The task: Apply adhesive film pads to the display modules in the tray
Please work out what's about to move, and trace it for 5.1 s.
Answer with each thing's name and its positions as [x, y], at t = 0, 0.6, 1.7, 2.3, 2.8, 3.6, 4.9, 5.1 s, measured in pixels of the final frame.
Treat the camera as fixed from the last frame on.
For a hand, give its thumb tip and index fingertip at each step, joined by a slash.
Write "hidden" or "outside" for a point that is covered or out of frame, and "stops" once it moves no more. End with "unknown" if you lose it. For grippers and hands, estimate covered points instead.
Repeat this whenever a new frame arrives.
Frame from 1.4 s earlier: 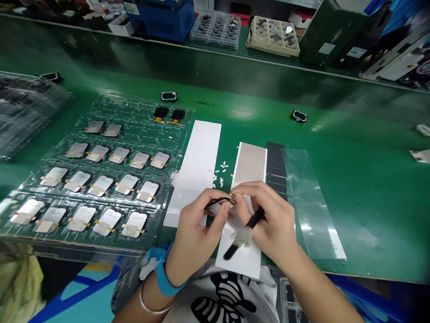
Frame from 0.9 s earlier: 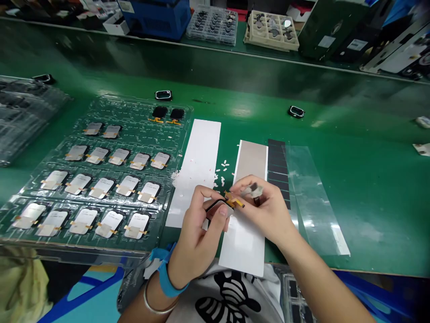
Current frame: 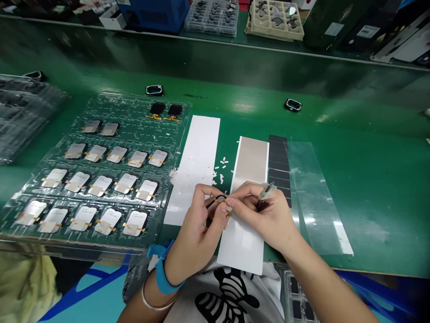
black tweezers with taped grip: [265, 195] [259, 237] [270, 189] [267, 188] [276, 175] [319, 215] [322, 228] [322, 227]
display module with orange flex cable: [218, 204] [217, 206] [221, 207] [223, 206] [223, 205] hidden [249, 215] [250, 215]
left hand: [224, 202]/[221, 202] [216, 198]/[219, 199] [229, 209]/[227, 205] [229, 207]/[231, 200] [228, 204]/[227, 201] [255, 243]/[259, 247] [248, 208]/[254, 205] [249, 207]/[255, 206]
right hand: [228, 199]/[227, 206] [242, 215]/[230, 211] [233, 207]/[233, 214] [230, 210]/[237, 212] [259, 184]/[245, 197] [283, 209]/[284, 211] [290, 214]/[301, 220] [290, 215]/[302, 218]

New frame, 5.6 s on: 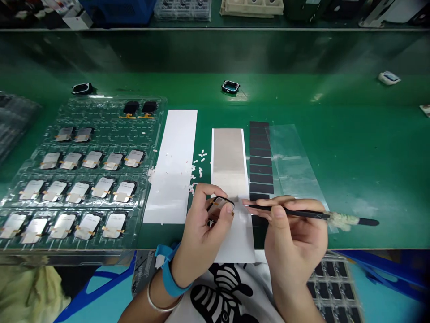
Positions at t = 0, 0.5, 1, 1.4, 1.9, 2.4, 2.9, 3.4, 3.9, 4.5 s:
black tweezers with taped grip: [310, 214] [301, 218] [304, 215] [326, 207] [315, 206] [327, 206] [359, 247] [307, 226] [304, 222] [299, 227]
display module with orange flex cable: [220, 208] [217, 209] [221, 210] [249, 226] [248, 223] [241, 214] [224, 207] [220, 196] stops
left hand: [228, 202]/[224, 201] [228, 202]/[221, 203] [227, 206]/[224, 202] [249, 229]/[258, 224] [248, 225]/[255, 221] [244, 220]/[251, 216] [235, 208]/[245, 190] [228, 199]/[235, 168] [226, 198]/[233, 165] [222, 196]/[229, 164]
right hand: [273, 204]/[285, 207] [268, 213]/[279, 214] [274, 209]/[285, 208] [284, 202]/[288, 203] [275, 204]/[277, 203] [289, 200]/[297, 202] [295, 223]/[323, 231] [250, 206]/[267, 211] [248, 203]/[265, 204] [243, 205]/[258, 207]

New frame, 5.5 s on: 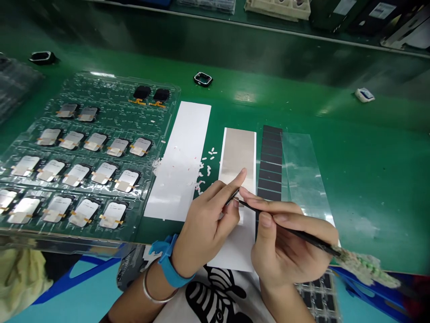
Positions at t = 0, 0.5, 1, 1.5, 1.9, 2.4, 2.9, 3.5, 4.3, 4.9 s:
black tweezers with taped grip: [324, 247] [355, 218] [289, 218] [287, 242] [283, 223] [259, 235] [257, 236] [253, 253] [232, 249] [246, 241]
display module with orange flex cable: [230, 197] [230, 197] [244, 199] [240, 201] [86, 99] hidden hidden [102, 111] stops
display module with orange flex cable: [142, 92] [142, 92] [142, 92] [142, 92] [142, 92] [142, 92] [169, 136] [209, 200] [211, 205] [213, 203]
left hand: [235, 201]/[248, 168] [228, 193]/[239, 181] [238, 218]/[233, 223] [234, 215]/[215, 232] [82, 112]/[80, 133] [112, 95]/[104, 103] [141, 91]/[139, 83] [212, 203]/[212, 204] [220, 204]/[225, 204] [218, 204]/[225, 199]
right hand: [258, 212]/[280, 221] [284, 200]/[275, 200] [250, 206]/[259, 223] [239, 213]/[253, 229] [252, 205]/[251, 197] [242, 210]/[242, 204] [243, 206]/[243, 204] [237, 211]/[239, 202] [233, 204]/[225, 198] [232, 204]/[221, 198]

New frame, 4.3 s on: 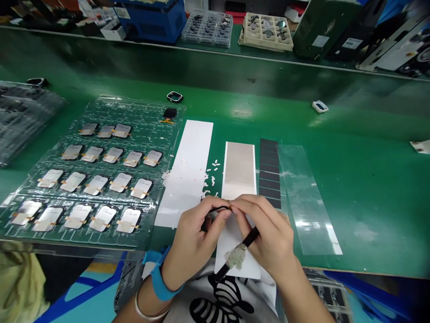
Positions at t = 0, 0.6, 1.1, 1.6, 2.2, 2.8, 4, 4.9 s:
black tweezers with taped grip: [239, 252] [250, 244] [255, 243] [244, 252] [262, 202] [258, 185] [254, 188] [255, 187]
display module with orange flex cable: [216, 214] [217, 211] [218, 213] [218, 213] [221, 224] [212, 212] stops
left hand: [225, 211]/[230, 211] [223, 211]/[229, 206] [224, 213]/[230, 209] [225, 212]/[229, 206] [231, 221]/[235, 224] [213, 208]/[212, 206] [212, 204]/[213, 203] [218, 209]/[215, 204]
right hand: [237, 211]/[229, 205] [236, 211]/[227, 205] [238, 209]/[228, 205] [239, 209]/[229, 205] [235, 190]/[233, 193] [221, 199]/[223, 210] [219, 204]/[223, 212] [216, 209]/[226, 215]

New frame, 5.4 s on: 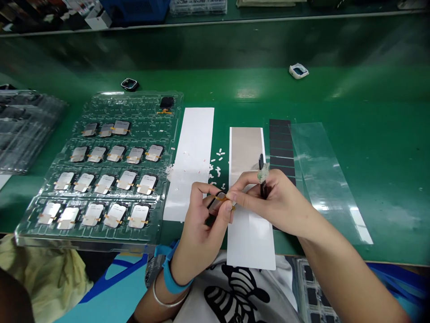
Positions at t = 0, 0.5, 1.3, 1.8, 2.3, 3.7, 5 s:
black tweezers with taped grip: [263, 175] [279, 155] [324, 200] [332, 224] [330, 224] [387, 241] [344, 215]
display module with orange flex cable: [220, 202] [221, 201] [256, 233] [244, 209] [245, 210] [277, 227] [266, 223]
white backing sheet with beige film pads: [249, 192] [249, 192] [249, 192] [249, 192] [249, 192] [252, 192] [239, 187]
left hand: [226, 200]/[219, 198] [221, 199]/[218, 197] [249, 236]/[261, 232] [244, 203]/[248, 197] [240, 202]/[248, 202] [282, 231]/[285, 231] [267, 228]/[274, 221]
right hand: [223, 196]/[231, 208] [259, 157]/[247, 179] [282, 196]/[289, 200] [286, 211]/[305, 215] [285, 210]/[302, 214] [321, 227]/[330, 224] [296, 211]/[296, 208]

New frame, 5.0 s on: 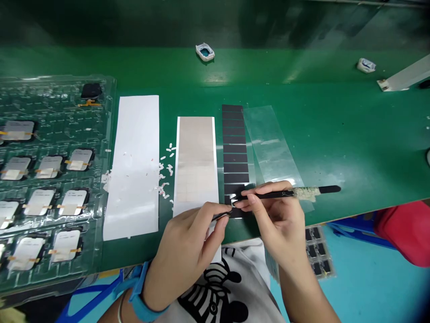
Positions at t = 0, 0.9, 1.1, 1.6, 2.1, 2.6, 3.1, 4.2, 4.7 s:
black tweezers with taped grip: [286, 193] [313, 200] [352, 236] [316, 270] [286, 232] [278, 225] [278, 221] [272, 215] [271, 215]
display module with orange flex cable: [222, 215] [210, 218] [205, 211] [192, 206] [192, 195] [193, 194] stops
left hand: [223, 220]/[230, 212] [219, 216]/[220, 218] [217, 211]/[224, 206] [201, 202]/[214, 171] [198, 202]/[201, 160] [197, 200]/[200, 159] [198, 198]/[200, 157] stops
right hand: [248, 198]/[249, 195] [272, 197]/[285, 198] [270, 219]/[301, 227] [227, 228]/[252, 249] [225, 208]/[243, 217] [225, 204]/[237, 210] [226, 203]/[242, 208] [227, 200]/[238, 205] [227, 200]/[240, 205]

